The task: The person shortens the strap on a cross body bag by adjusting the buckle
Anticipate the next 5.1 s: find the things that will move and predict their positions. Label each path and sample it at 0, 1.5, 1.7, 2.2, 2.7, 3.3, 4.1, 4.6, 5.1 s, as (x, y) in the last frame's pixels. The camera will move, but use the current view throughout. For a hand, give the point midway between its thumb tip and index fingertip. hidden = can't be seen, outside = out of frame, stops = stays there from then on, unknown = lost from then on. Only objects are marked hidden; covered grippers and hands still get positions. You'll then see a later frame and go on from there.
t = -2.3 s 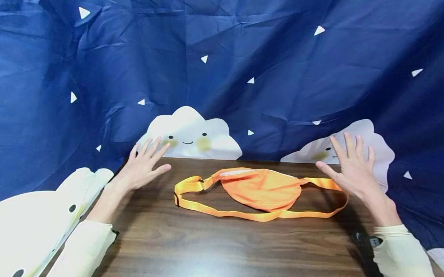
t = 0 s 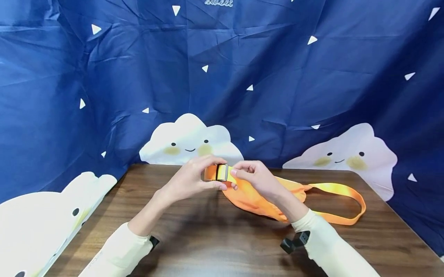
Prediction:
left hand: (232, 176) (232, 179) (231, 177) (234, 182) (230, 174) (232, 176) (232, 178) (233, 178) (236, 185)

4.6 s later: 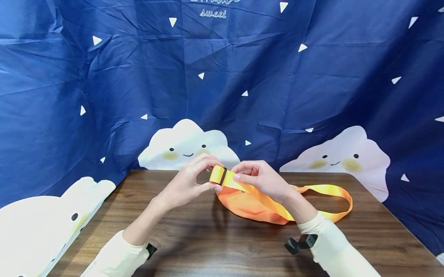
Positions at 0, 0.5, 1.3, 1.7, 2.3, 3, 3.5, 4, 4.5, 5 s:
left hand: (228, 180) (231, 186) (232, 182) (231, 183) (230, 183) (236, 185) (233, 187) stops

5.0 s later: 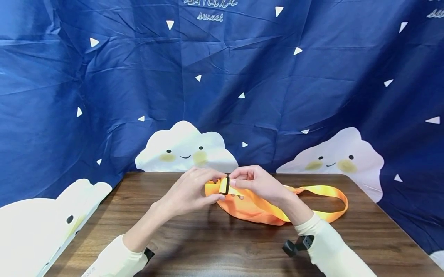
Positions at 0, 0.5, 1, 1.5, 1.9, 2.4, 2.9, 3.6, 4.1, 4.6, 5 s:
left hand: (230, 188) (226, 186) (229, 188) (226, 185) (228, 188) (227, 185) (229, 189) (231, 183) (228, 186) (226, 185) (222, 183)
right hand: (234, 184) (237, 181) (235, 184) (237, 181) (234, 184) (237, 181) (234, 185) (235, 187) (237, 182) (241, 178) (243, 177)

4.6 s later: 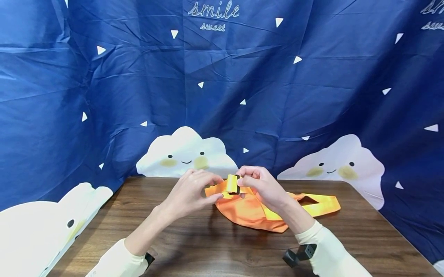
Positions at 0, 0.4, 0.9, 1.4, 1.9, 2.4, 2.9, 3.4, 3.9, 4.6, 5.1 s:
right hand: (242, 183) (244, 181) (240, 184) (237, 190) (239, 190) (239, 192) (237, 194) (238, 190) stops

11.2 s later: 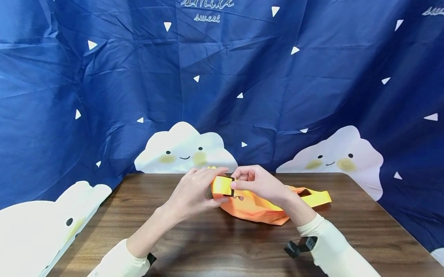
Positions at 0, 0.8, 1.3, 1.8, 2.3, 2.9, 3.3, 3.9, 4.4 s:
right hand: (236, 186) (244, 180) (247, 178) (237, 183) stops

